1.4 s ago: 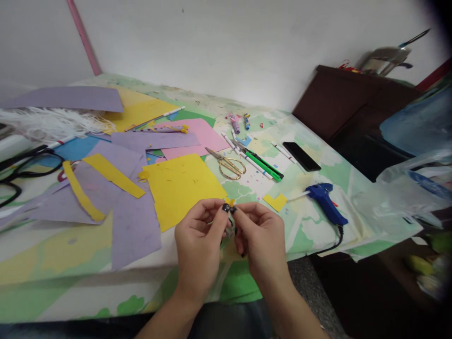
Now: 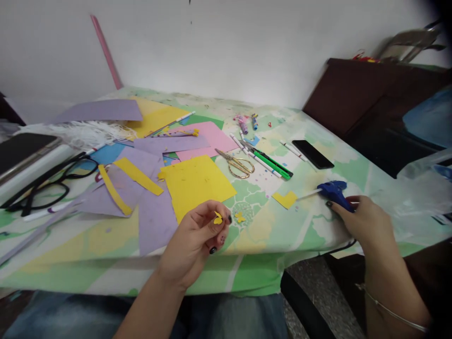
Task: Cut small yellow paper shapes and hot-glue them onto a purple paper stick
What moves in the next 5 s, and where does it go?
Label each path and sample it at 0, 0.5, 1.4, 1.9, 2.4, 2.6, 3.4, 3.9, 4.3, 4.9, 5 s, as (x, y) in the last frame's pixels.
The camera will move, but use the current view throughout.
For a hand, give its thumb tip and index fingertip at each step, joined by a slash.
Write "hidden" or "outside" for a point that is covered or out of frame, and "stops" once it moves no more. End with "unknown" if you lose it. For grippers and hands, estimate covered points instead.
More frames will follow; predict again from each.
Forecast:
blue hot glue gun: (335, 192) (324, 192) (276, 190) (276, 190) (286, 192) (283, 207) (275, 227) (275, 231) (278, 234) (280, 238) (280, 238)
small yellow paper cutout: (218, 218) (220, 203) (244, 214) (243, 215) (222, 200) (213, 195) (212, 196) (212, 199) stops
left hand: (232, 218)/(224, 221) (224, 209)/(221, 208) (244, 216)/(244, 218) (237, 220)/(239, 215) (225, 206)/(221, 204) (217, 199)/(214, 197) (216, 201)/(214, 205) (215, 204)/(214, 206) (214, 212)/(212, 211) (212, 206)/(211, 207) (213, 206)/(211, 207)

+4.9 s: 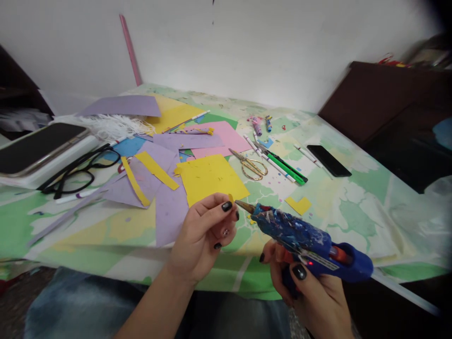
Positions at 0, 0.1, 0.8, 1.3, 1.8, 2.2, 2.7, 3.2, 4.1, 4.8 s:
blue hot glue gun: (308, 245) (307, 245) (306, 244) (305, 244) (304, 243) (303, 244) (305, 244) (304, 251) (341, 209) (351, 214)
small yellow paper cutout: (230, 199) (231, 199) (232, 198) (232, 198) (231, 198) (231, 197) (232, 197) (232, 194) (219, 190) (206, 197)
left hand: (235, 205)/(232, 206) (235, 205)/(231, 206) (234, 204)/(232, 207) (233, 204)/(231, 207) (232, 204)/(229, 207) (231, 202)/(229, 204) (233, 203)/(229, 207) (233, 199)/(228, 203) (218, 195)/(217, 194) (206, 202)/(201, 199)
right hand: (293, 260)/(277, 261) (292, 259)/(276, 259) (290, 259)/(277, 261) (289, 259)/(277, 262) (287, 258)/(275, 262) (288, 260)/(273, 264) (286, 259)/(275, 260) (276, 257)/(273, 260) (341, 225)/(350, 209) (258, 211)/(249, 211)

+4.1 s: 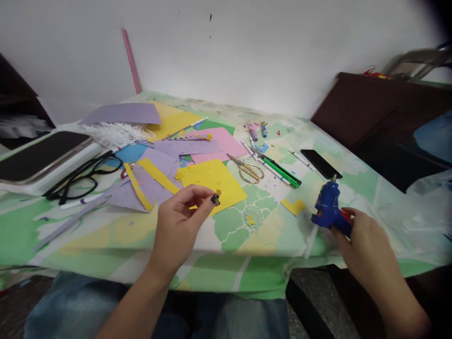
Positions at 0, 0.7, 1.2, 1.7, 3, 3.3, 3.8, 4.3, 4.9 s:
small yellow paper cutout: (218, 193) (207, 200) (207, 202) (208, 204) (229, 211) stops
small yellow paper cutout: (250, 219) (252, 221) hidden hidden (238, 212) (238, 213) (237, 212) stops
left hand: (218, 198)/(217, 197) (207, 204)/(202, 202) (204, 207)/(202, 204) (206, 210)/(204, 206) (225, 215)/(225, 215) stops
right hand: (332, 224)/(339, 209) (255, 212)/(247, 213) (253, 220)/(250, 222) (262, 197)/(255, 192) (240, 216)/(240, 201) (240, 218)/(240, 203) (240, 218)/(238, 205) (239, 218)/(236, 207) (236, 218)/(232, 208)

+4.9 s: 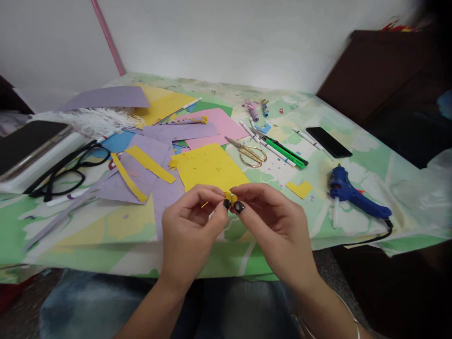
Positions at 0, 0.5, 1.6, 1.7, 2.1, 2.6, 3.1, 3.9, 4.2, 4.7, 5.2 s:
right hand: (238, 205)/(233, 194) (240, 204)/(232, 194) (237, 197)/(233, 198) (236, 198)/(232, 199) (235, 199)/(231, 199) (239, 198)/(235, 196) (242, 196)/(239, 195) (234, 202)/(238, 201) (233, 201)/(234, 202) (234, 201)/(235, 202) (231, 203)/(234, 202)

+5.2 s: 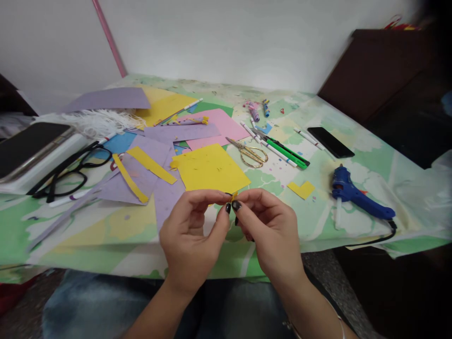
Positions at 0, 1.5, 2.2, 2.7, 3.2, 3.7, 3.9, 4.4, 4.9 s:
small yellow paper cutout: (232, 197) (231, 201) (225, 199) (225, 199) (223, 198) (223, 196) (224, 196) (226, 184) (207, 166)
small yellow paper cutout: (235, 196) (235, 202) (230, 201) (229, 200) (227, 198) (228, 197) (229, 196) (229, 183) (213, 167)
left hand: (226, 208)/(224, 198) (230, 206)/(225, 199) (223, 202)/(217, 194) (225, 204)/(219, 194) (225, 201)/(216, 193) (224, 198)/(215, 192) (224, 196)/(212, 191) (217, 179)/(209, 176) (207, 173)/(200, 164)
right hand: (232, 205)/(235, 203) (237, 205)/(240, 210) (235, 200)/(237, 197) (233, 201)/(235, 203) (231, 200)/(234, 205) (231, 201)/(234, 202) (233, 199)/(236, 200) (227, 182)/(232, 185) (212, 173)/(217, 177)

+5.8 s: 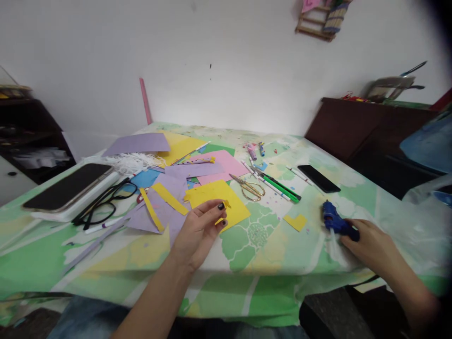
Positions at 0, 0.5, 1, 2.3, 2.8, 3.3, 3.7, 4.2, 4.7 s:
blue hot glue gun: (337, 223) (340, 226) (289, 252) (290, 254) (290, 254) (291, 255) (292, 256) (293, 257) (298, 265)
small yellow paper cutout: (226, 204) (235, 205) (232, 209) (234, 208) (234, 209) (234, 208) (234, 208) (234, 208) (232, 205)
left hand: (224, 207)/(220, 202) (236, 207)/(232, 204) (234, 208)/(231, 206) (237, 212)/(231, 207) (238, 212)/(232, 207) (238, 213)/(232, 207) (236, 213)/(231, 208) (235, 212)/(231, 207) (232, 211)/(230, 205)
right hand: (342, 233)/(339, 226) (320, 240)/(301, 236) (280, 266)/(268, 269) (276, 264)/(271, 273) (279, 263)/(274, 273) (277, 262)/(275, 278) (280, 265)/(275, 279) (280, 267)/(276, 279) (272, 275)/(272, 274)

